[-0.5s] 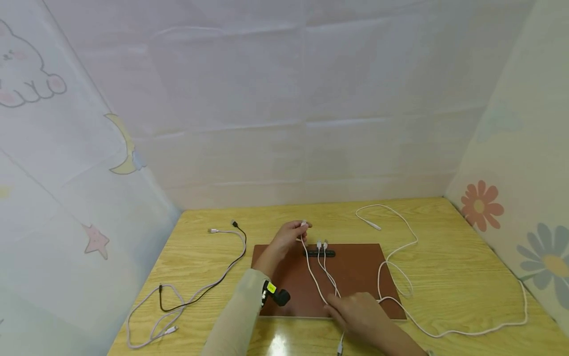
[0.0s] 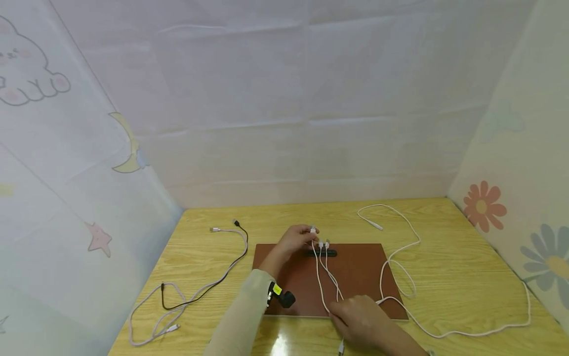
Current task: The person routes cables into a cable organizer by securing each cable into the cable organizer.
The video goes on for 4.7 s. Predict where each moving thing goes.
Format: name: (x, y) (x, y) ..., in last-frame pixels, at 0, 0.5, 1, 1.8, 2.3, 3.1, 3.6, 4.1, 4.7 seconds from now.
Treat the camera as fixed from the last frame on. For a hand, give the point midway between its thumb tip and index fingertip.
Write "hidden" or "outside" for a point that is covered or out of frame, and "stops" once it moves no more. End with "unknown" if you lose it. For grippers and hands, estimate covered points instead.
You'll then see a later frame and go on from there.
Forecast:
right hand: (342, 320) (339, 323) (336, 326) (337, 329) (336, 331) (336, 332) (336, 331) stops

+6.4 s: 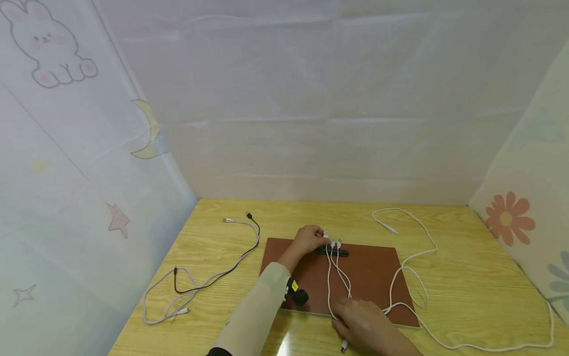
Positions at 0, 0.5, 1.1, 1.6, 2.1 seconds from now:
left hand: (335, 240) (335, 237) (333, 235) (328, 232) (318, 229)

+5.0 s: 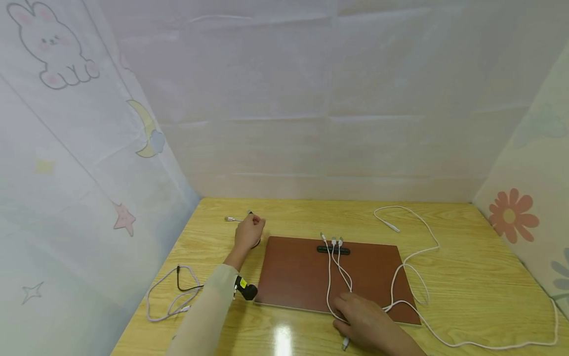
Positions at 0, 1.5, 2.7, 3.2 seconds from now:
light grey USB cable: (190, 296) (190, 296) (184, 294) (219, 273)
left hand: (268, 221) (239, 222) (233, 223) (237, 198)

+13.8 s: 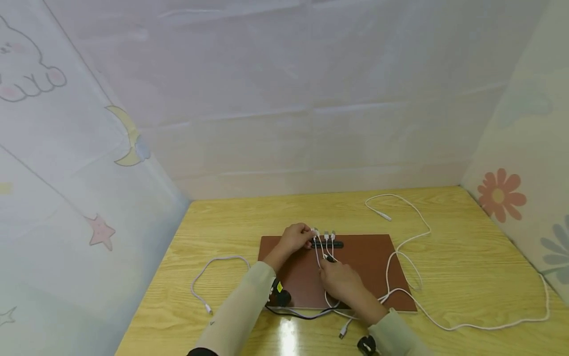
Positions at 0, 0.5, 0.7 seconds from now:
right hand: (327, 274) (339, 263) (348, 259)

